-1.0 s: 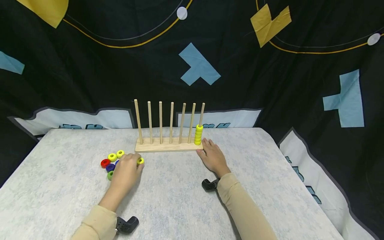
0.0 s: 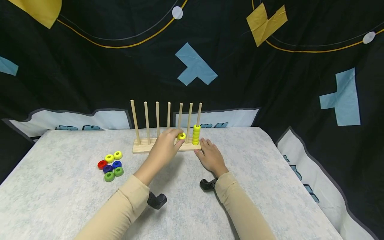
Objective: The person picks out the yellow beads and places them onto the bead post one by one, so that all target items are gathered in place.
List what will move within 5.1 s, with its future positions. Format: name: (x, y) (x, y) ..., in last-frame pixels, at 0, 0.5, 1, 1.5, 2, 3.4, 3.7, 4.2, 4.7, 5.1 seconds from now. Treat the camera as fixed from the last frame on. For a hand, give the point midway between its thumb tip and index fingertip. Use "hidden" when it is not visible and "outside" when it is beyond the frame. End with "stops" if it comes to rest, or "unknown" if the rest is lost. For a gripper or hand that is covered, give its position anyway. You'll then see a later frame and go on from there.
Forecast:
yellow bead: (182, 137) (196, 114) (202, 103) (204, 103) hidden (198, 124) stops
yellow bead: (109, 158) (109, 158) (109, 158) (109, 158) (109, 158) (109, 158) (109, 158) (110, 155) (110, 150) (123, 138)
left hand: (180, 136) (194, 114) (198, 103) (200, 102) (202, 105) (104, 152) (108, 153) (109, 153) (109, 148) (123, 137)

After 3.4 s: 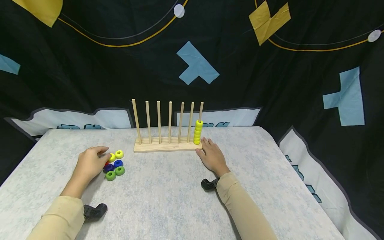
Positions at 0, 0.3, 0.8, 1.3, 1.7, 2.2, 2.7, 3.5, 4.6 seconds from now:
yellow bead: (112, 157) (112, 157) (111, 154) (112, 149) (125, 137) (166, 124) (197, 111) (205, 102) (200, 119)
left hand: (106, 151) (109, 152) (110, 153) (111, 147) (124, 136) (165, 123) (194, 111) (202, 102) (197, 113)

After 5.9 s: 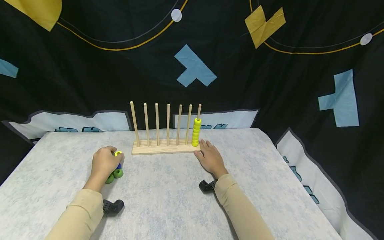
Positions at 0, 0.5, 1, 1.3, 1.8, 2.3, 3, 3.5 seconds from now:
yellow bead: (118, 154) (123, 150) (156, 133) (176, 123) (197, 106) (200, 104) (197, 116) (197, 116)
left hand: (115, 152) (121, 148) (153, 132) (173, 123) (194, 106) (197, 103) (196, 110) (172, 145)

